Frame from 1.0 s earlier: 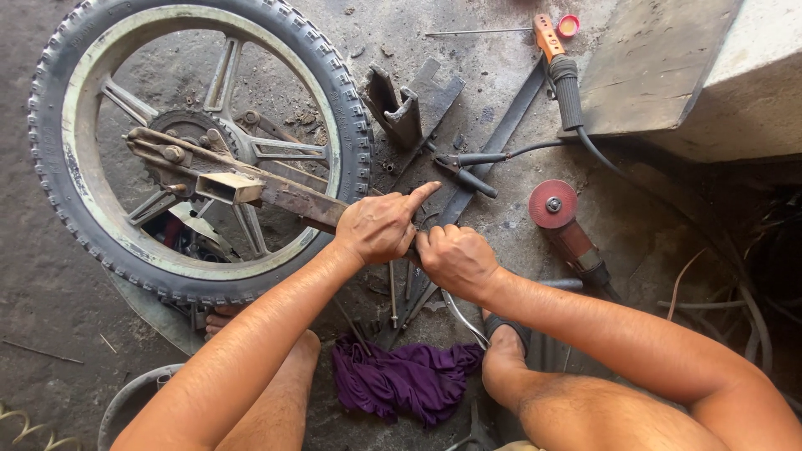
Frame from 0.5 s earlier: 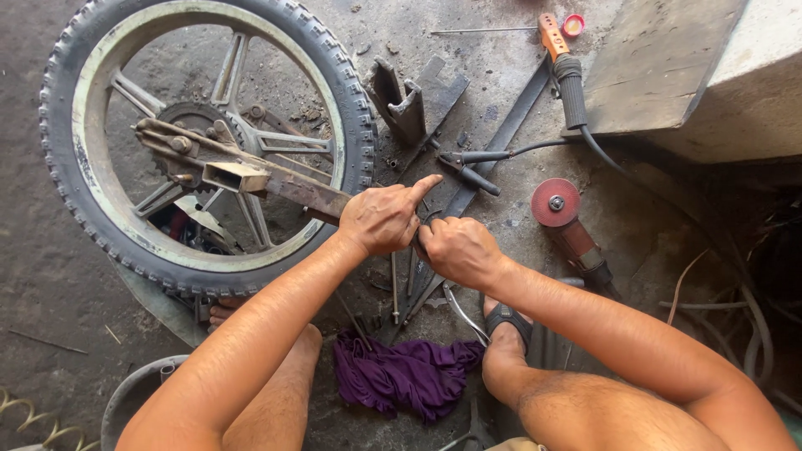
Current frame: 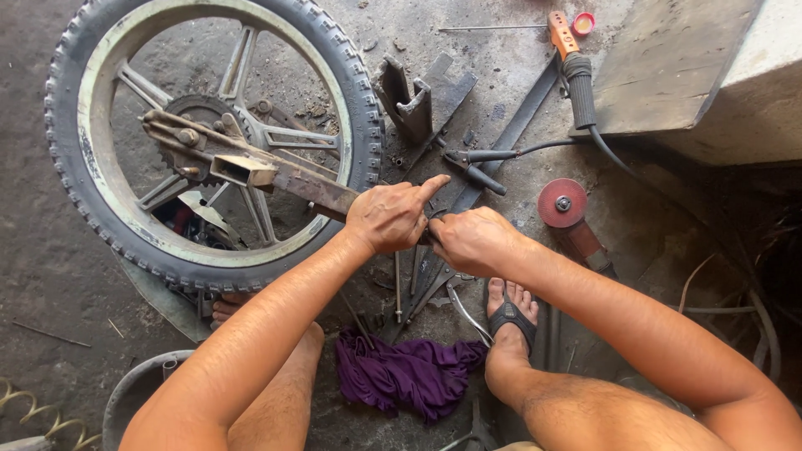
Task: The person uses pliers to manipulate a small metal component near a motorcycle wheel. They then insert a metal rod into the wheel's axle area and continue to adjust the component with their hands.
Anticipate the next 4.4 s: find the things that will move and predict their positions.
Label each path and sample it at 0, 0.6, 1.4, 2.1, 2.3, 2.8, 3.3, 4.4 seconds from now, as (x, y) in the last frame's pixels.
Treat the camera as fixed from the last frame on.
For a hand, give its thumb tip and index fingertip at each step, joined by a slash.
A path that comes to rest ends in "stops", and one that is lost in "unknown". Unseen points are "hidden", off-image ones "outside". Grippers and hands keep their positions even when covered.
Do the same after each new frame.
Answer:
left hand: (415, 215)/(441, 173) (413, 196)/(428, 165) (414, 185)/(422, 165) (416, 179)/(422, 158) (418, 181)/(419, 165) (447, 190)/(421, 203) (403, 247)/(413, 227) (405, 252)/(414, 236)
right hand: (436, 244)/(447, 235) (433, 241)/(445, 247) (437, 240)/(443, 231) (441, 238)/(443, 228) (441, 240)/(444, 221) (424, 240)/(435, 223) (431, 241)/(437, 234) (415, 248)/(430, 244)

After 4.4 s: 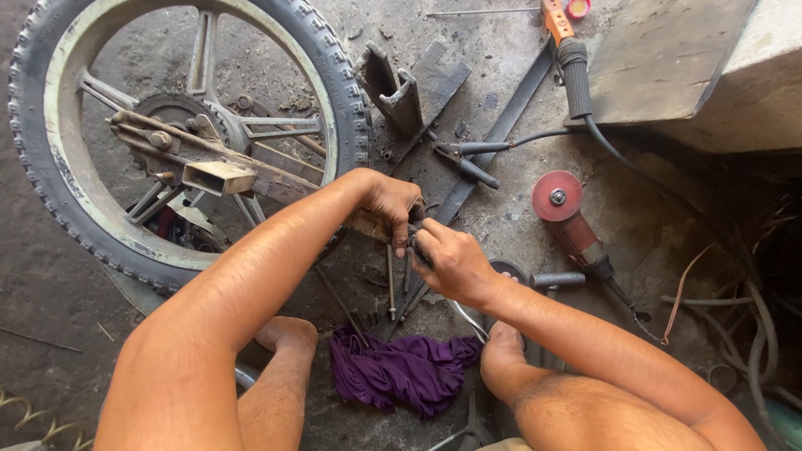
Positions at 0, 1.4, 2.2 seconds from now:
left hand: (398, 258)/(408, 241) (395, 270)/(405, 246) (385, 236)/(394, 218)
right hand: (407, 255)/(423, 251) (401, 269)/(406, 253) (410, 266)/(407, 246)

